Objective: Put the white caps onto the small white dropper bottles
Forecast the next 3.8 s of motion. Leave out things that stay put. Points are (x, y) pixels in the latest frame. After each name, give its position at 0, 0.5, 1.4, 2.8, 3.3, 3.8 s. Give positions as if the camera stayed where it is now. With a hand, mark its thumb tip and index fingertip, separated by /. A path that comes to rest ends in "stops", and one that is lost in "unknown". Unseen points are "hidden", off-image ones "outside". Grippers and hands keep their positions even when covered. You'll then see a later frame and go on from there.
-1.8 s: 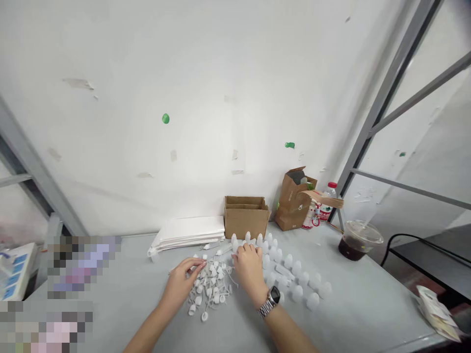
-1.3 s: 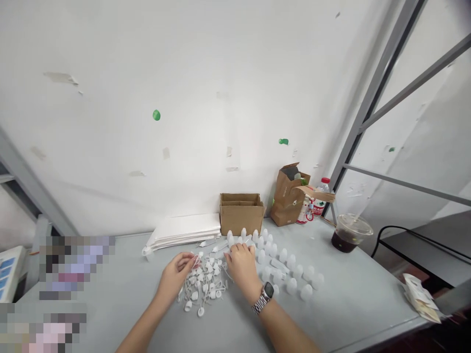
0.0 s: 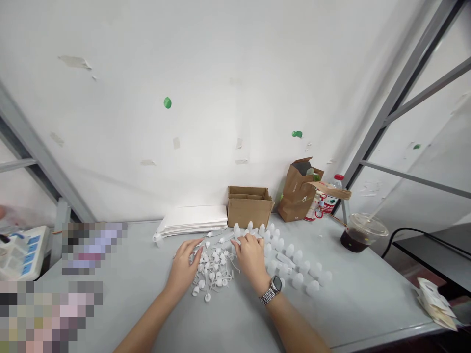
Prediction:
left hand: (201, 248)/(205, 241) (200, 247)/(204, 242) (198, 250)/(207, 246) (208, 257)/(211, 252) (207, 257)/(208, 260) (212, 281)/(215, 273)
right hand: (235, 241)/(237, 244) (234, 245)/(235, 248) (234, 244)/(233, 243) (228, 239)/(228, 242) stops

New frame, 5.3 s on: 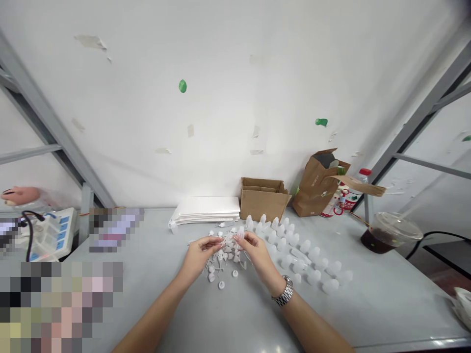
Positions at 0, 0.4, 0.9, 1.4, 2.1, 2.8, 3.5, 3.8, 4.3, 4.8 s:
small white dropper bottle: (240, 233) (235, 236) (236, 235) (237, 234) (237, 237) (229, 247) (227, 247) (227, 249) stops
white cap with thin stem: hidden (222, 237) (222, 235) (221, 232) (223, 226) (225, 238) (220, 238) stops
left hand: (223, 245)/(223, 241) (220, 241)/(220, 237) (223, 243)/(222, 236) (220, 234)/(215, 234) (216, 229)/(218, 222) (224, 238)/(228, 231) (221, 235)/(225, 236) (221, 236)/(230, 234) (225, 243)/(233, 234) (220, 238)/(228, 239)
right hand: (236, 236)/(235, 240) (232, 242)/(228, 240) (232, 242)/(228, 240) (232, 240)/(231, 238) (232, 243)/(233, 240) (224, 253)/(225, 253) (224, 254)/(222, 246) (229, 256)/(225, 247) (227, 259)/(224, 247) (224, 258)/(221, 257)

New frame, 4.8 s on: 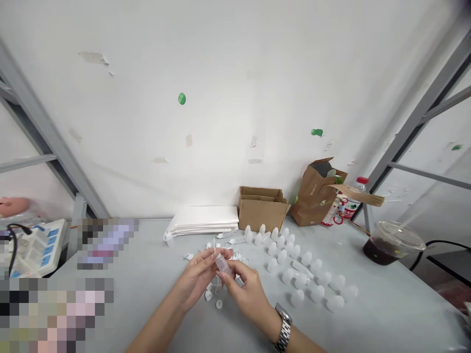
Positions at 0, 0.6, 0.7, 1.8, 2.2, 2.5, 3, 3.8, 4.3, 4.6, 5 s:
small white dropper bottle: (223, 265) (225, 265) (223, 264) (225, 257) (229, 255) (231, 258) (238, 245) (234, 251) (232, 254) (228, 256) (227, 256)
white cap with thin stem: (217, 254) (219, 255) (218, 253) (220, 248) (224, 245) (228, 245) (239, 236) (231, 240) (227, 245) (223, 246) (222, 245)
left hand: (217, 251)/(226, 252) (220, 253)/(229, 250) (220, 253)/(230, 250) (221, 246)/(229, 242) (227, 244)/(233, 241) (231, 249)/(238, 244) (245, 253)/(249, 236) (235, 244)/(240, 238) (231, 242)/(236, 239) (227, 246)/(234, 240) (225, 245)/(233, 238)
right hand: (222, 274)/(219, 273) (223, 272)/(220, 268) (219, 270)/(218, 275) (234, 254)/(221, 270) (224, 259)/(223, 264) (229, 266)/(226, 265) (239, 255)/(230, 257) (235, 257)/(233, 261) (230, 260)/(232, 264) (230, 260)/(231, 267) (232, 257)/(231, 269)

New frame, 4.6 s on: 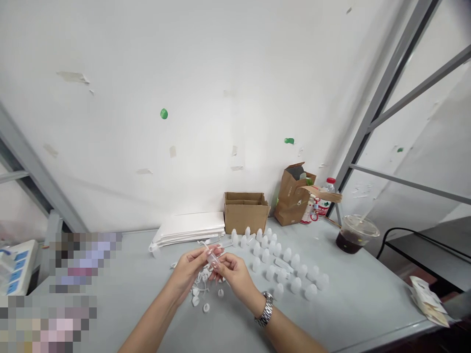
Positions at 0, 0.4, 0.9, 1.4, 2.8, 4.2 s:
small white dropper bottle: (213, 259) (212, 260) (214, 259) (214, 259) (218, 257) (230, 239)
white cap with thin stem: (208, 250) (207, 250) (209, 249) (209, 248) (212, 246) (227, 231)
left hand: (211, 250)/(218, 244) (209, 250)/(217, 242) (210, 249)/(218, 242) (210, 249)/(218, 242) (214, 250)/(219, 240) (215, 278)/(218, 274)
right hand: (214, 262)/(216, 269) (216, 260)/(215, 271) (220, 257)/(215, 270) (222, 254)/(209, 272) (227, 249)/(215, 270) (234, 241)/(225, 245)

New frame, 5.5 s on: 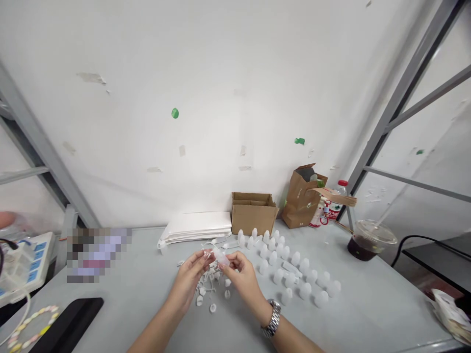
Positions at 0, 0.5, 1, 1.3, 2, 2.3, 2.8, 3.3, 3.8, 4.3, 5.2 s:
small white dropper bottle: (222, 259) (217, 266) (217, 267) (217, 264) (215, 265) (216, 260) (221, 259) (217, 262) (218, 267) (228, 249) (230, 251)
white cap with thin stem: (216, 252) (210, 258) (211, 260) (209, 257) (210, 259) (211, 254) (216, 253) (212, 257) (213, 261) (224, 243) (225, 244)
left hand: (209, 254)/(210, 251) (208, 254)/(212, 253) (210, 257)/(213, 253) (210, 256)/(214, 254) (211, 256)/(213, 255) (211, 252)/(214, 249) (214, 253)/(215, 253) (210, 253)/(211, 257) (214, 255)/(215, 257) (207, 253)/(213, 248) (218, 264)/(217, 264)
right hand: (220, 263)/(225, 263) (218, 273)/(221, 271) (220, 275)/(217, 273) (216, 269)/(219, 271) (221, 271)/(217, 269) (221, 260)/(214, 269) (225, 253)/(224, 274) (223, 256)/(219, 280) (222, 264)/(221, 278) (230, 252)/(230, 257) (230, 253)/(231, 256)

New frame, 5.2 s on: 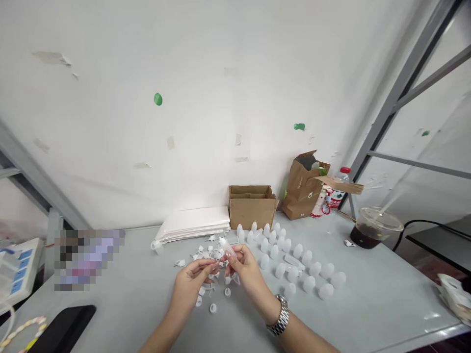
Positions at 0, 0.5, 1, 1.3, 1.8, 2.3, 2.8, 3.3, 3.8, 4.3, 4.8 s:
small white dropper bottle: (227, 248) (229, 252) (217, 253) (217, 258) (216, 260) (216, 260) (217, 262) (217, 262) (212, 260) (201, 254) (138, 274)
white cap with thin stem: (222, 241) (223, 244) (211, 250) (210, 255) (209, 257) (209, 257) (211, 262) (210, 261) (206, 257) (197, 253) (138, 270)
left hand: (216, 263)/(214, 263) (217, 263)/(215, 263) (200, 251)/(202, 256) (199, 251)/(201, 260) (201, 252)/(202, 260) (201, 253)/(203, 260) (205, 258)/(207, 264) (207, 257)/(207, 265) (201, 250)/(202, 256) (207, 260)/(209, 254) (148, 273)/(141, 278)
right hand: (227, 252)/(230, 253) (226, 251)/(230, 254) (222, 257)/(224, 257) (221, 259)/(221, 258) (221, 259)/(220, 259) (220, 257)/(220, 262) (224, 257)/(226, 265) (223, 259)/(225, 265) (220, 259)/(221, 271) (220, 261)/(213, 278) (231, 300)/(229, 304)

